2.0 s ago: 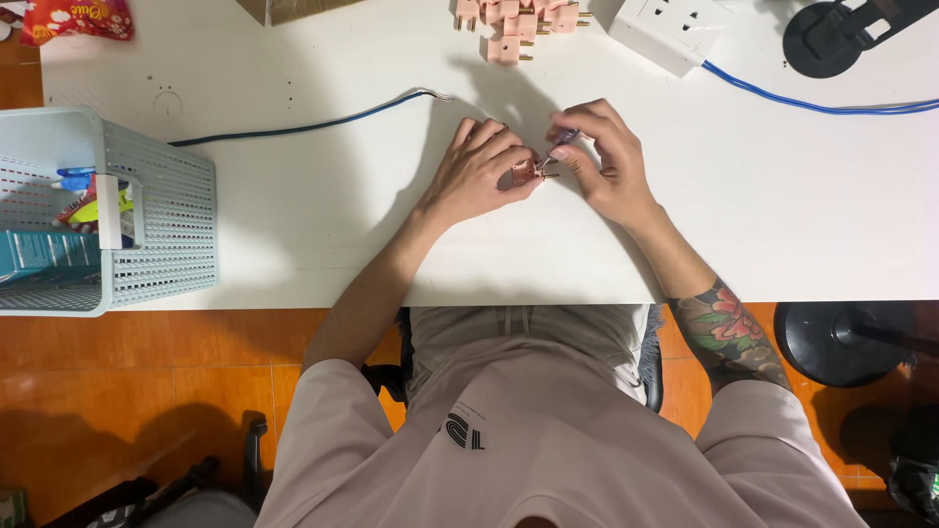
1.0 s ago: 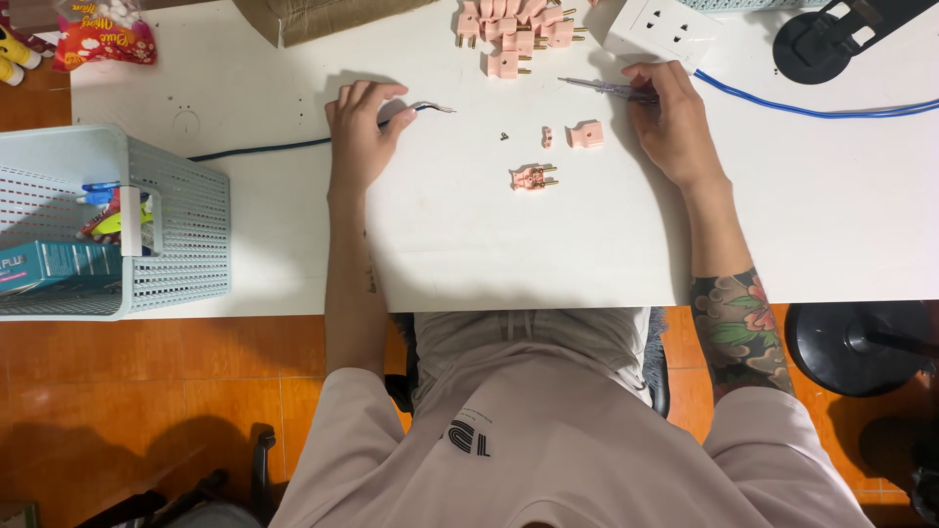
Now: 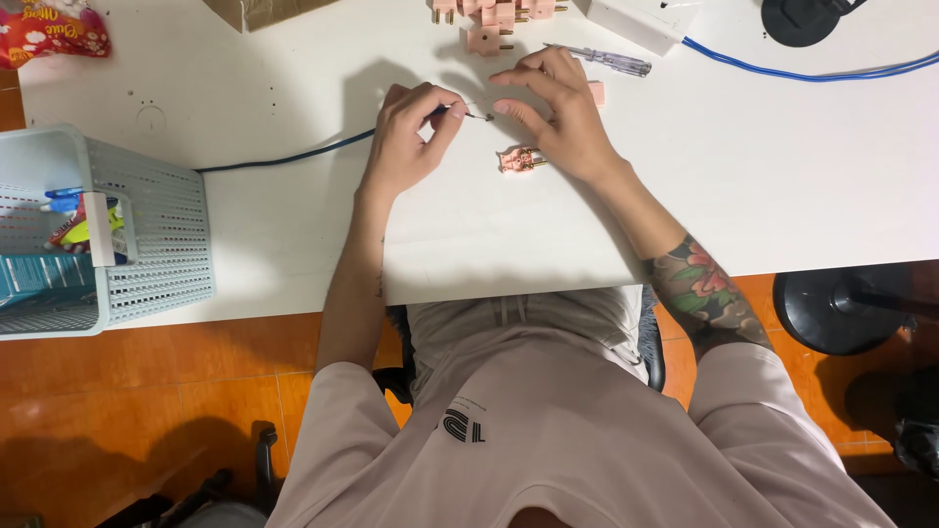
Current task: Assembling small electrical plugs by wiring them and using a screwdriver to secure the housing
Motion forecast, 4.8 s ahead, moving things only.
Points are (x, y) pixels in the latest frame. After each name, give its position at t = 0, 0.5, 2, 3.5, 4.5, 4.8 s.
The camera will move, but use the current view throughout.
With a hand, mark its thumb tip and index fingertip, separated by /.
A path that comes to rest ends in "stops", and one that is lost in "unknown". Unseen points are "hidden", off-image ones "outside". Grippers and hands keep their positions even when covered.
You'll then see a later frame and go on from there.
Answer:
dark blue cable with stripped ends: (332, 147) (338, 147) (348, 144) (354, 153) (346, 157) (336, 165)
left hand: (458, 107)/(458, 119) (478, 117)/(479, 125) (491, 114)/(495, 118) (506, 158)/(495, 142) (506, 175)/(498, 146) (483, 149)/(489, 147)
right hand: (501, 106)/(496, 83) (507, 110)/(510, 105) (516, 106)/(506, 106) (550, 128)/(546, 103) (540, 163)/(539, 143) (541, 156)/(537, 145)

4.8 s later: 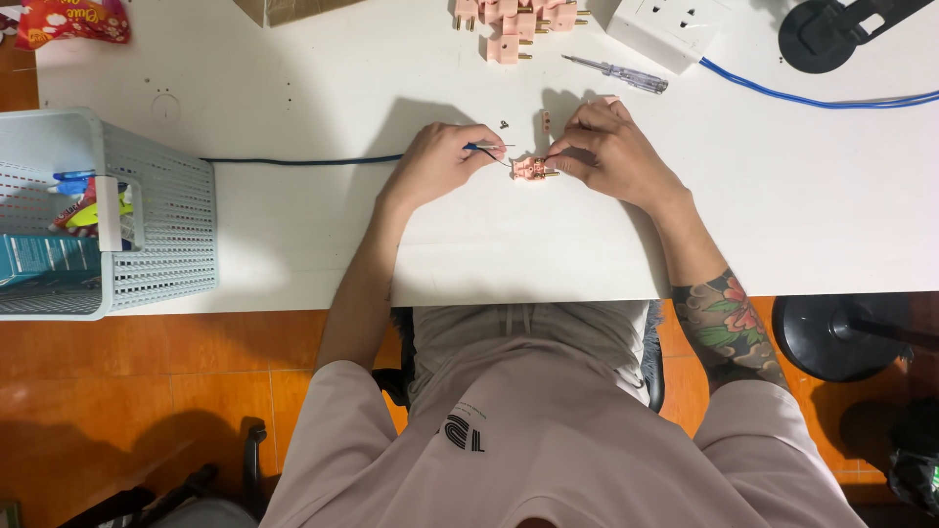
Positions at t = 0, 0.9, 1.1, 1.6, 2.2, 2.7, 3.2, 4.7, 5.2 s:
left hand: (494, 155)/(501, 154) (517, 156)/(519, 155) (517, 155)/(522, 154) (521, 154)/(527, 153) (498, 142)/(488, 156) (508, 146)/(494, 157) (514, 151)/(502, 163) (515, 175)/(517, 169) (517, 173)/(518, 167)
right hand: (551, 165)/(548, 154) (532, 156)/(532, 149) (529, 154)/(530, 145) (531, 151)/(530, 144) (540, 147)/(536, 137) (535, 150)/(534, 139) (532, 157)/(532, 143) (546, 165)/(543, 162) (551, 167)/(546, 159)

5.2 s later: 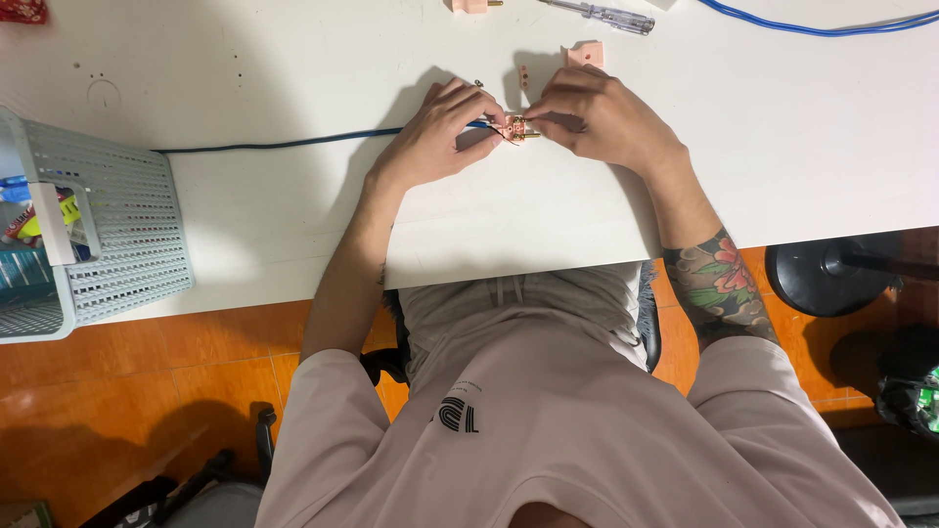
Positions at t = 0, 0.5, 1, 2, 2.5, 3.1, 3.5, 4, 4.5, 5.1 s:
right hand: (535, 128)/(528, 119) (533, 126)/(526, 122) (520, 130)/(512, 113) (513, 123)/(519, 112) stops

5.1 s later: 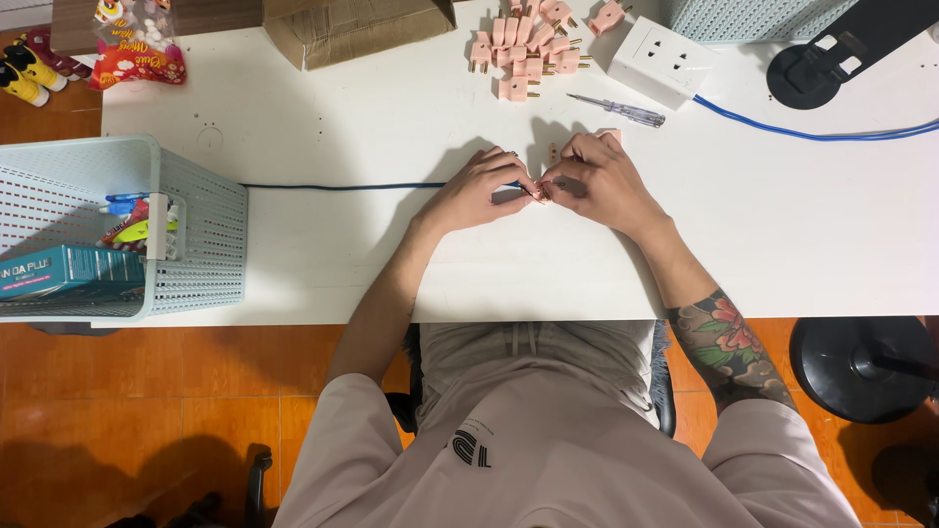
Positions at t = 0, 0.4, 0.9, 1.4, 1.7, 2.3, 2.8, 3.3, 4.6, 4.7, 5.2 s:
right hand: (542, 187)/(551, 179) (553, 191)/(562, 180) (554, 200)/(562, 191) (547, 192)/(548, 186) (545, 188)/(544, 181) (550, 200)/(548, 191) (550, 199)/(549, 193) (551, 199)/(553, 193) (554, 203)/(555, 201) (552, 204)/(555, 200) (542, 205)/(547, 194)

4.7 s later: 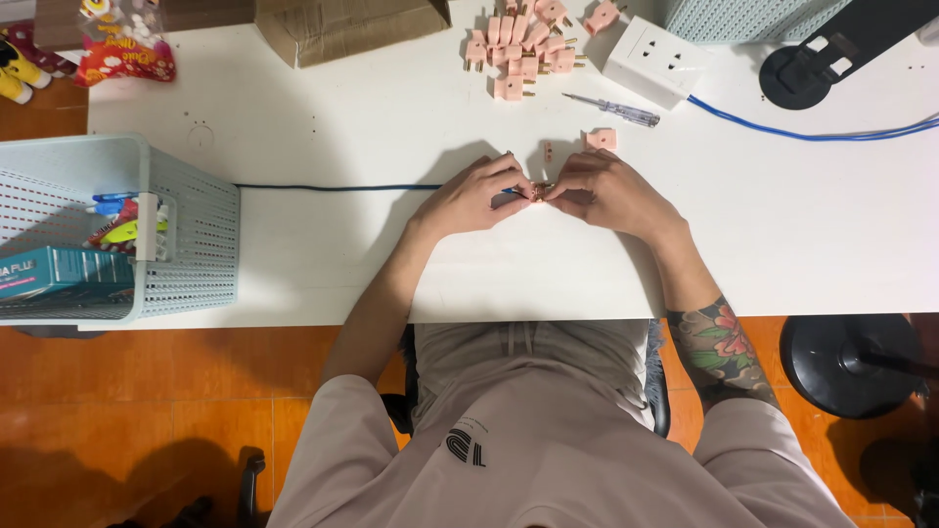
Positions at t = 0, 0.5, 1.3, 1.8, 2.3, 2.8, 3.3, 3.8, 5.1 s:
small pink clamp strip: (547, 151) (547, 151) (547, 151) (547, 151) (547, 151) (547, 151) (551, 148) (543, 185) hidden
left hand: (528, 203)/(525, 196) (522, 202)/(518, 199) (524, 200)/(519, 196) (524, 200)/(520, 196) (526, 199)/(523, 196) (531, 200)/(530, 192) (505, 150)/(507, 143) (532, 191)/(535, 169) (538, 199)/(530, 186)
right hand: (550, 202)/(552, 199) (540, 203)/(544, 193) (540, 197)/(545, 187) (539, 199)/(547, 189) (540, 195)/(546, 185) (563, 172)/(565, 153) (551, 157)/(558, 137) (542, 199)/(544, 174) (630, 120)/(633, 106)

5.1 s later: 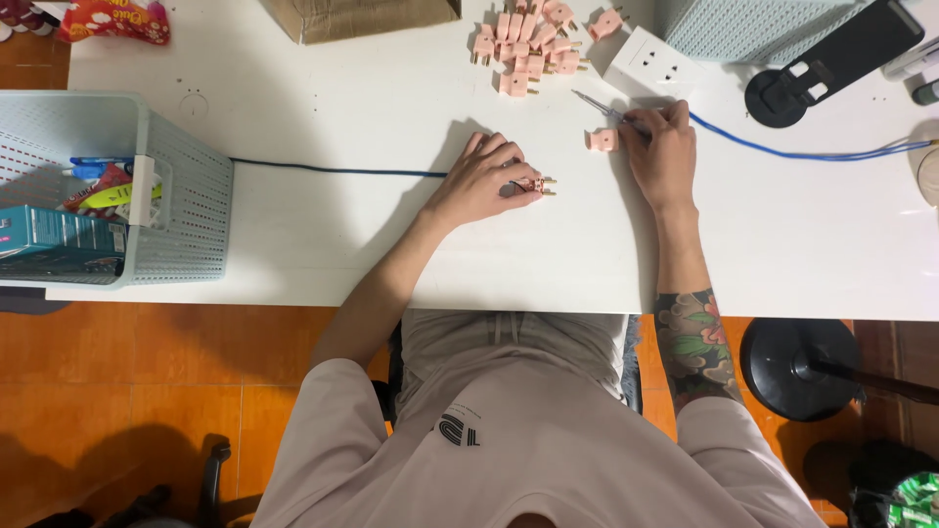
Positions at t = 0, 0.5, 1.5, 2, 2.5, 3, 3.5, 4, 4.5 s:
clear-handled tester screwdriver: (619, 116) (598, 129) (566, 153) (560, 160) (557, 164) (553, 161) (642, 146) stops
left hand: (538, 194)/(531, 181) (541, 198)/(532, 180) (542, 191)/(525, 180) (540, 193)/(526, 179) (537, 197)/(523, 179) (540, 196)/(524, 179) (509, 149)/(513, 135) (497, 146)/(514, 138) (504, 148)/(504, 147)
right hand: (628, 125)/(631, 113) (587, 126)/(597, 119) (562, 157)/(569, 125) (556, 165)/(561, 143) (562, 163)/(555, 142) (552, 168)/(556, 143) (591, 161)/(597, 129) (623, 162)/(610, 132) (598, 162)/(602, 129)

